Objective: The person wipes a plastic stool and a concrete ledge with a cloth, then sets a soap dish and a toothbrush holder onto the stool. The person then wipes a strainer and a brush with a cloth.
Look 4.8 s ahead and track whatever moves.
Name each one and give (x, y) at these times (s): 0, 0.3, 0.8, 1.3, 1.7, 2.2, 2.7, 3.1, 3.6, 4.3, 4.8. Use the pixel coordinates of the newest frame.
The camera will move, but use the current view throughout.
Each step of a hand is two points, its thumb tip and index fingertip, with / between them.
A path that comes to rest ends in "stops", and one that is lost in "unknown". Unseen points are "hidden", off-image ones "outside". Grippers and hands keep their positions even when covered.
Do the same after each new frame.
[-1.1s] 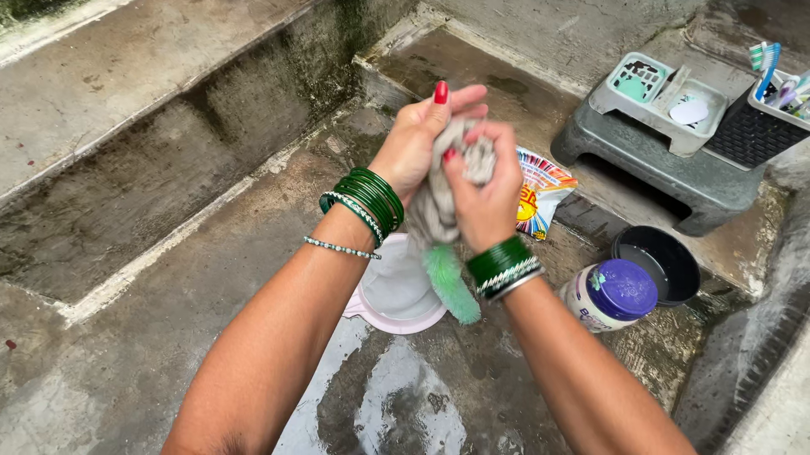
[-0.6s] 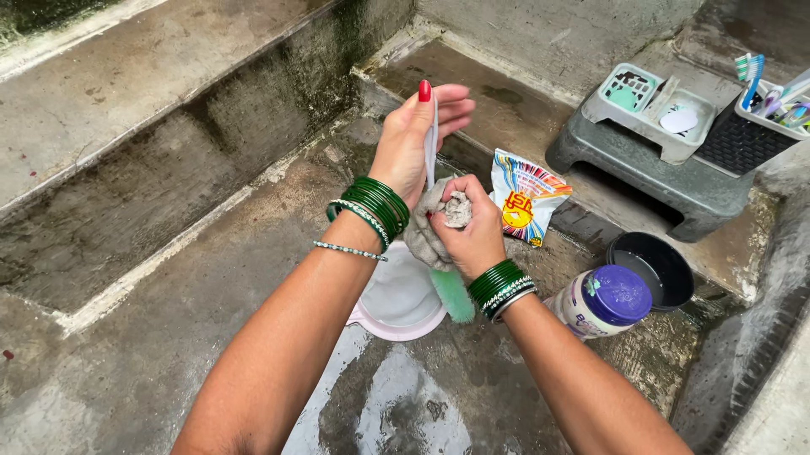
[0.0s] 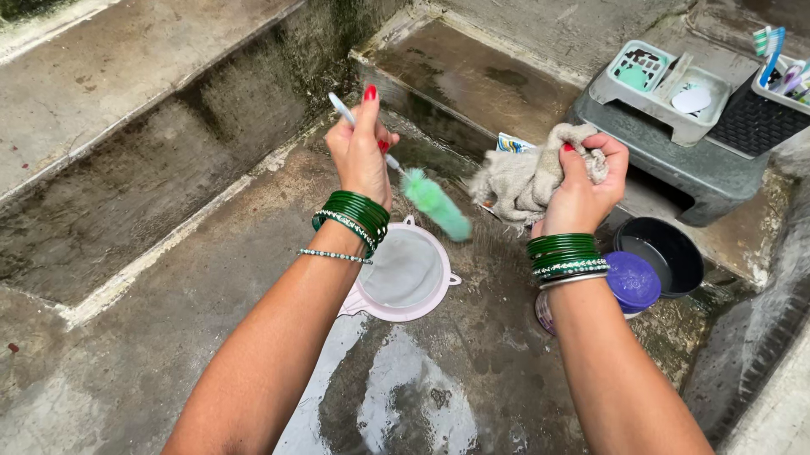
green bottle brush with white handle: (401, 171) (412, 168) (420, 177) (407, 170) (389, 177) (375, 155) (370, 151) (379, 155) (385, 129) (379, 182) (367, 146)
grey-beige cloth: (532, 177) (500, 190) (488, 233) (475, 258) (449, 236) (484, 252) (447, 187) (480, 207) (492, 241) (478, 239) (479, 238)
left hand: (368, 92)/(372, 130) (374, 103)/(397, 135) (395, 111)/(403, 147) (400, 152)/(415, 158) (430, 192)/(421, 189) (409, 171)/(404, 155) (404, 151)/(414, 157) (406, 160)/(411, 162) (415, 142)/(424, 134) (388, 151)/(405, 186) (383, 121)/(395, 166)
right hand: (562, 147)/(583, 142) (520, 168)/(531, 154) (510, 225)/(514, 218) (476, 260)/(489, 254) (453, 224)/(455, 208) (487, 244)/(503, 226) (448, 218)/(454, 181) (490, 200)/(507, 176) (498, 233)/(510, 214) (488, 234)/(497, 217) (485, 231)/(500, 208)

